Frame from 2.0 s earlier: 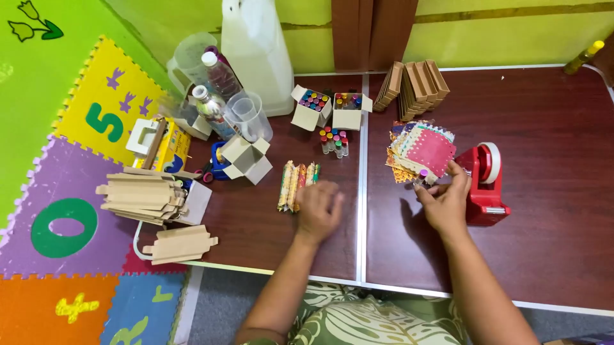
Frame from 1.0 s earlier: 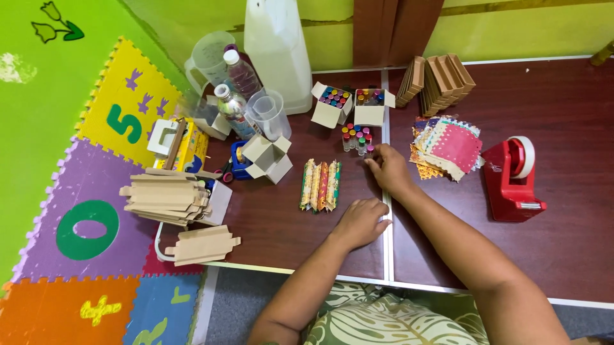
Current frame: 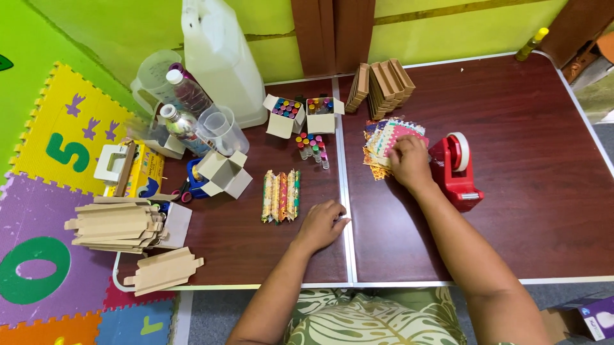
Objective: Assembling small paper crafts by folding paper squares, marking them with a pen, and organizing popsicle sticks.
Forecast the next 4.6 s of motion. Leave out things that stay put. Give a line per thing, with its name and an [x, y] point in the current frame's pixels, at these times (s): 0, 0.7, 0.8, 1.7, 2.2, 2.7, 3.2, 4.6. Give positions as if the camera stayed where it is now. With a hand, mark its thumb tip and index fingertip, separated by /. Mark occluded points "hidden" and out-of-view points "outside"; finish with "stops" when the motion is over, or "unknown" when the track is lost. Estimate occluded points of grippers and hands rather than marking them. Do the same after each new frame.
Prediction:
small clear vial with purple cap: [324, 160] [324, 160] [324, 160] [324, 160] [324, 160] [324, 160] [324, 160] [369, 226]
pink patterned paper square with zigzag edges: [405, 142] [405, 159] [410, 173] [372, 204] stops
left hand: [347, 222]/[344, 215] [346, 221]/[344, 214] [347, 221]/[345, 214] [368, 239]/[369, 222] [366, 234]/[364, 220] [353, 201]/[352, 188] [325, 168]/[325, 162] [366, 243]/[363, 230]
right hand: [391, 153]/[393, 150] [411, 148]/[413, 148] [409, 155]/[413, 154] [380, 235]/[377, 220] [395, 234]/[393, 211] [387, 236]/[385, 215] [388, 236]/[387, 214] [379, 235]/[379, 226]

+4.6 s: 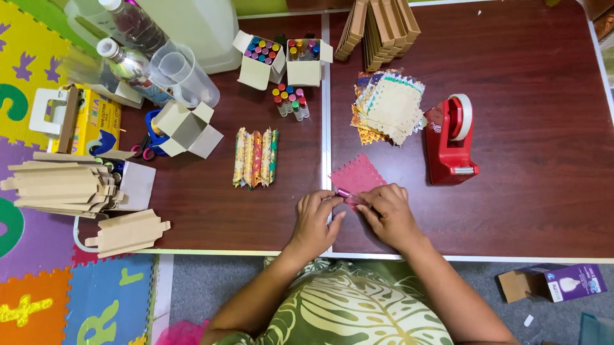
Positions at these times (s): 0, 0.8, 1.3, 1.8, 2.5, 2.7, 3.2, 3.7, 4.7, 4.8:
left hand: [343, 214]/[341, 201] [341, 209]/[345, 202] [340, 209]/[345, 203] [348, 211]/[350, 200] [351, 206]/[348, 203] [349, 204]/[350, 201] [350, 204]/[350, 201] [350, 208]/[352, 200] [350, 201]/[351, 195] [349, 200]/[351, 194]

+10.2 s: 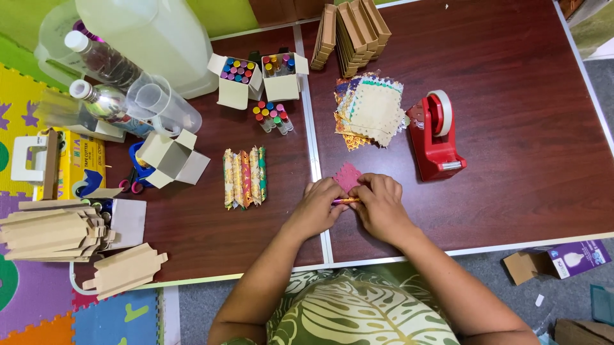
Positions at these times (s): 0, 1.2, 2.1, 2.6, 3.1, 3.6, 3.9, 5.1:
pink patterned paper square with zigzag edges: [347, 184] [349, 179] [350, 177] [351, 177] [349, 173] [348, 171] [347, 167] [338, 176]
left hand: [345, 210]/[343, 200] [345, 199]/[345, 194] [344, 194]/[346, 189] [343, 191]/[344, 185] [344, 188]/[345, 180] [344, 188]/[343, 169] [346, 188]/[344, 161] [340, 180]/[339, 165]
right hand: [353, 206]/[355, 196] [352, 197]/[353, 186] [354, 193]/[355, 185] [356, 193]/[354, 184] [356, 191]/[354, 177] [352, 188]/[352, 163] [353, 185]/[351, 166] [345, 175]/[335, 182]

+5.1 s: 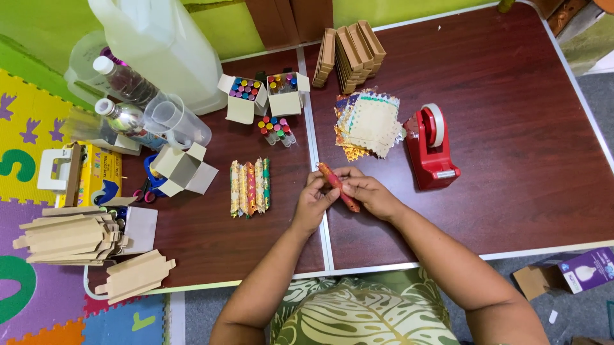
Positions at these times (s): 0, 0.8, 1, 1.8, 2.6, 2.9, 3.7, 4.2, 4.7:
right hand: [344, 186]/[334, 193] [334, 196]/[336, 182] [335, 194]/[335, 185] [337, 197]/[335, 188] [339, 191]/[338, 191] [347, 187]/[343, 178] [341, 192]/[345, 194] [340, 193]/[346, 190] [338, 196]/[345, 190]

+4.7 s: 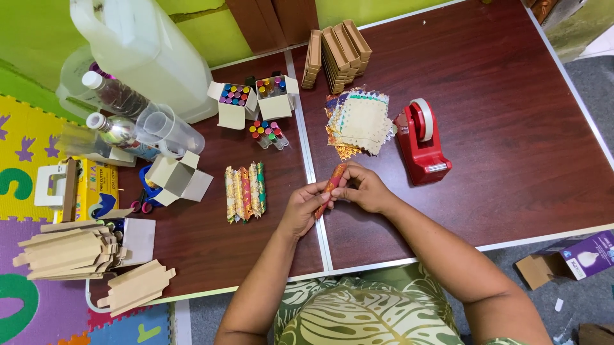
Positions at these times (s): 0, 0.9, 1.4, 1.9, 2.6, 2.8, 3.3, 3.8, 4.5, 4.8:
small piece of clear tape: hidden hidden hidden [440, 165] [440, 172] [441, 173] [427, 198] [343, 195] [333, 194] [332, 193]
right hand: [332, 194]/[340, 188] [448, 145]/[446, 151] [433, 157]/[435, 159] [443, 168]/[444, 173] [440, 175]/[440, 180] [441, 174]/[441, 180] [430, 196]/[428, 198] [344, 195]/[343, 191] [334, 195]/[334, 185] [338, 195]/[342, 190]

